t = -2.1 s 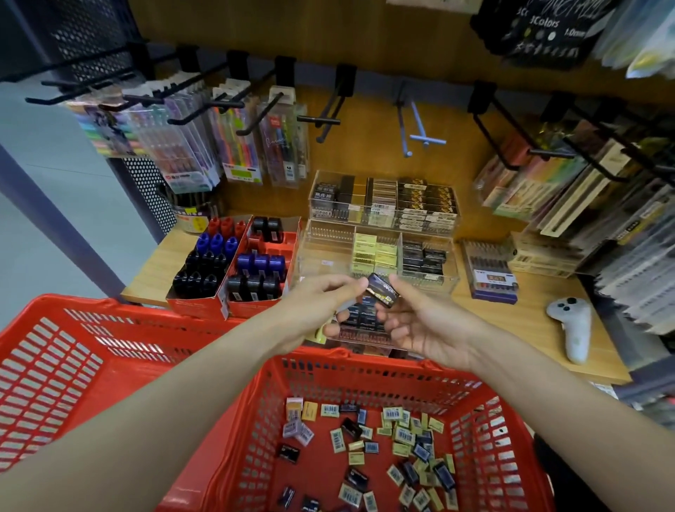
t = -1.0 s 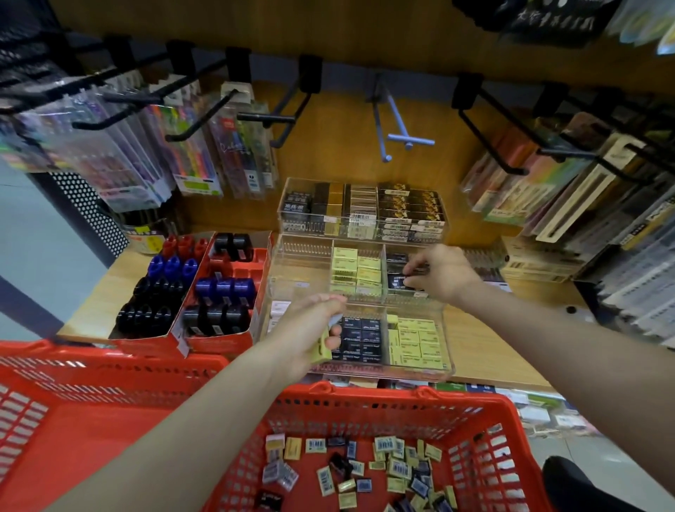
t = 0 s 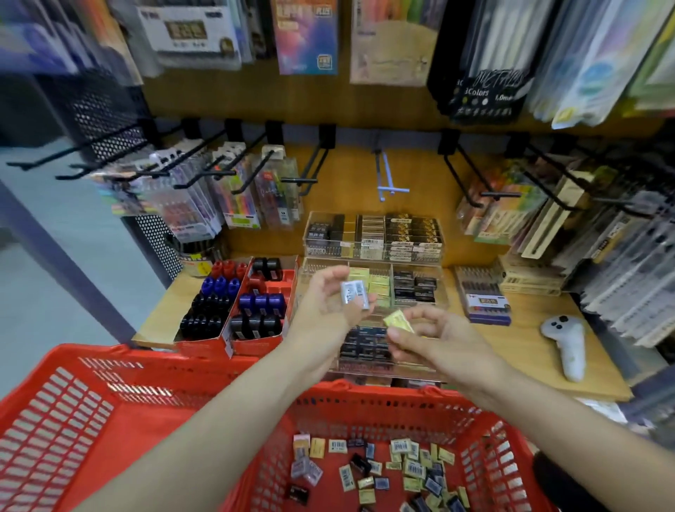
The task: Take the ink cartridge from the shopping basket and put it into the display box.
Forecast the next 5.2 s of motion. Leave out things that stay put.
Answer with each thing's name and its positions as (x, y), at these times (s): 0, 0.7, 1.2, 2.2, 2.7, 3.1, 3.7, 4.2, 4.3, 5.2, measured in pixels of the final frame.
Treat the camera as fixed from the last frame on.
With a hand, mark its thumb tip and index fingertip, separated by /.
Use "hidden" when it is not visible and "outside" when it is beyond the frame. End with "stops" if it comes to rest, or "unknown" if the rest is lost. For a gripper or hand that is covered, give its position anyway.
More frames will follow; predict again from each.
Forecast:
yellow eraser: (398, 322) (377, 280) (367, 293) hidden hidden hidden hidden hidden hidden hidden
pale blue eraser: (354, 293) (308, 299) (317, 304) (330, 280) (324, 274) (314, 277) stops
left hand: (364, 303)/(355, 273) (311, 302)/(309, 291) (321, 309)/(317, 298) (330, 297)/(316, 262) (292, 312)/(303, 289) (288, 314)/(301, 295) (290, 313)/(303, 299) (324, 456)/(335, 449) (319, 497)/(330, 479) outside/(324, 510)
right hand: (389, 332)/(389, 320) (374, 286)/(381, 275) (354, 293)/(373, 283) (325, 293)/(323, 269) (317, 282)/(325, 270) (319, 286)/(320, 276) (291, 294)/(302, 287) (405, 444)/(396, 445) (415, 474)/(407, 477) outside

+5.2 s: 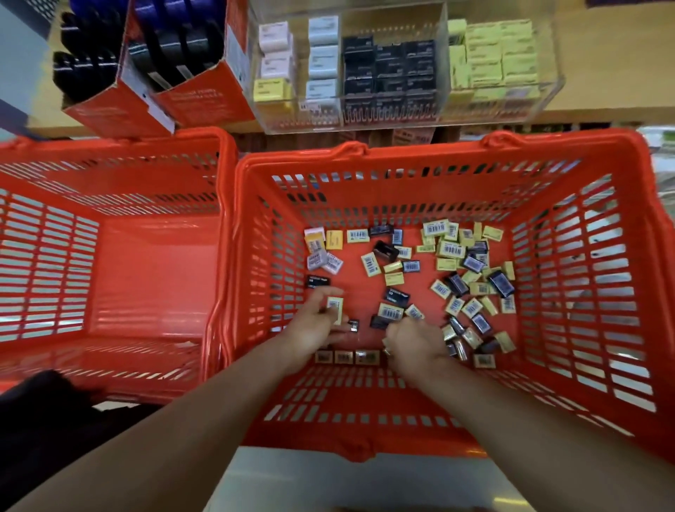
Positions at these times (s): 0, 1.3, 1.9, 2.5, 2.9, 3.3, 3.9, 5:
black eraser: hidden hidden hidden (426, 204) outside outside outside outside
black eraser: hidden hidden hidden (404, 212) outside hidden outside outside
yellow eraser: hidden hidden hidden (451, 205) outside outside outside outside
yellow eraser: (334, 309) (328, 299) (327, 298) (356, 227) (379, 49) hidden outside outside
left hand: (334, 308)/(346, 295) (352, 286)/(343, 292) (350, 288)/(347, 292) (401, 230)/(389, 229) outside/(524, 16) unknown
right hand: (398, 346)/(395, 338) (386, 318)/(389, 305) (412, 298)/(396, 272) (410, 231)/(405, 217) (516, 74)/(516, 1) unknown

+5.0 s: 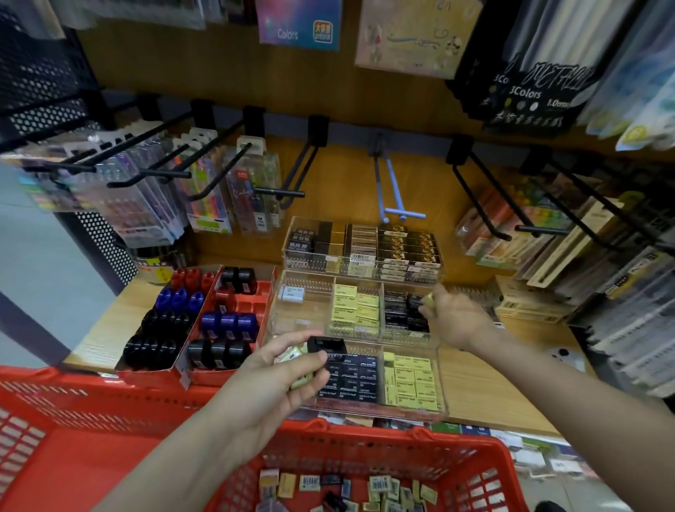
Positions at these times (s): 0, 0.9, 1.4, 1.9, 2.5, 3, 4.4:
black eraser: (327, 345) (337, 356) (343, 362) (340, 358) (304, 323) (312, 315) (316, 318)
yellow eraser: (428, 301) (426, 304) (433, 305) (430, 299) (366, 310) (365, 312) (368, 304)
yellow eraser: (292, 356) (303, 366) (310, 370) (306, 366) (279, 327) (287, 322) (295, 326)
left hand: (331, 356)/(329, 326) (345, 364)/(343, 336) (353, 374)/(349, 344) (347, 372)/(346, 342) (311, 336)/(307, 308) (315, 327)/(315, 302) (314, 322)/(309, 303)
right hand: (421, 301)/(435, 295) (421, 304)/(433, 300) (423, 309)/(431, 297) (422, 301)/(428, 293) (367, 312)/(364, 298) (370, 316)/(361, 293) (368, 292)/(374, 297)

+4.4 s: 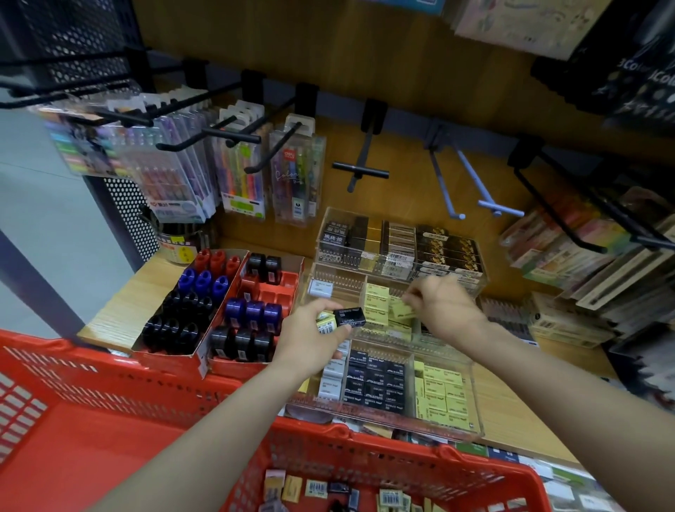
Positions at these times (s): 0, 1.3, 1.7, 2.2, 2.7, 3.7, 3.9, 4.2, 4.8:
black eraser: (349, 317) (350, 318) (432, 368) (471, 377) (462, 318) hidden hidden hidden hidden
yellow eraser: (326, 323) (325, 326) (376, 370) (353, 410) (387, 361) (400, 374) (421, 410) (468, 397) (479, 405)
yellow eraser: hidden hidden (388, 357) (362, 396) (378, 345) (385, 359) (393, 385) (391, 375) (406, 366)
left hand: (347, 321)/(343, 300) (349, 321)/(347, 300) (430, 382)/(430, 345) (406, 423)/(396, 381) (402, 381)/(391, 329) (413, 396)/(426, 343) (407, 434)/(422, 361) (397, 376)/(406, 353) (417, 386)/(419, 355)
right hand: (404, 295)/(409, 301) (392, 301)/(400, 291) (446, 395)/(443, 340) (472, 395)/(479, 373) (457, 326)/(463, 310) (416, 380)/(402, 352) (432, 417)/(421, 360) (468, 426)/(486, 344) (476, 438)/(489, 387)

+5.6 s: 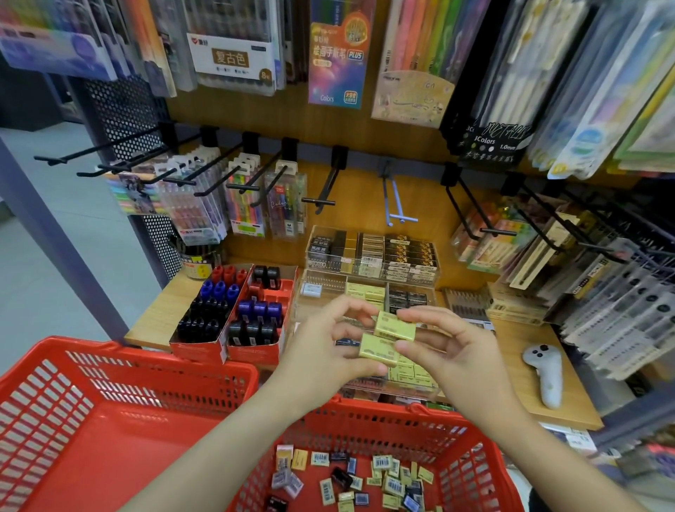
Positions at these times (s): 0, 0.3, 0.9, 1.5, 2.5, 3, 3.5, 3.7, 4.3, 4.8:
yellow eraser: (395, 326) (404, 313) (377, 297) hidden hidden hidden hidden hidden hidden hidden
yellow eraser: (379, 349) (379, 327) (345, 288) (364, 303) (375, 307) hidden hidden hidden hidden hidden
left hand: (387, 371)/(379, 312) (388, 344)/(373, 316) (348, 291)/(348, 283) (362, 301)/(359, 295) (373, 310)/(371, 304) (358, 450)/(362, 448) outside outside outside outside
right hand: (397, 349)/(397, 319) (398, 334)/(402, 311) (380, 302)/(376, 290) (381, 306)/(377, 297) (399, 325)/(377, 302) (403, 458)/(395, 456) outside outside outside outside

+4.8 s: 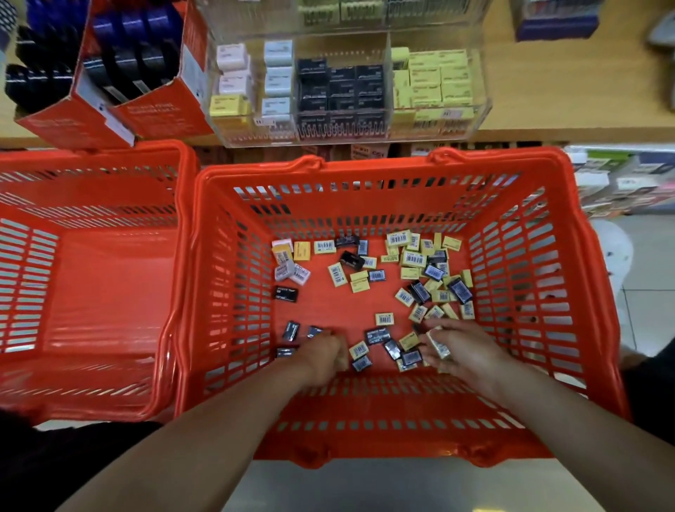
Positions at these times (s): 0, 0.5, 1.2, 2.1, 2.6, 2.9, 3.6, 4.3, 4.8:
yellow eraser: hidden hidden hidden (364, 107) outside outside outside hidden hidden
bunch of yellow erasers: (438, 344) (443, 325) hidden (420, 145) outside hidden outside outside outside
bunch of yellow erasers: hidden hidden hidden (323, 171) outside outside outside outside outside
left hand: (340, 359)/(344, 354) (390, 295)/(393, 281) (342, 260)/(352, 258) (365, 130)/(365, 156) outside outside outside outside outside
right hand: (429, 333)/(419, 324) (426, 300)/(419, 303) (413, 266)/(418, 241) (376, 97)/(360, 103) outside outside outside outside outside

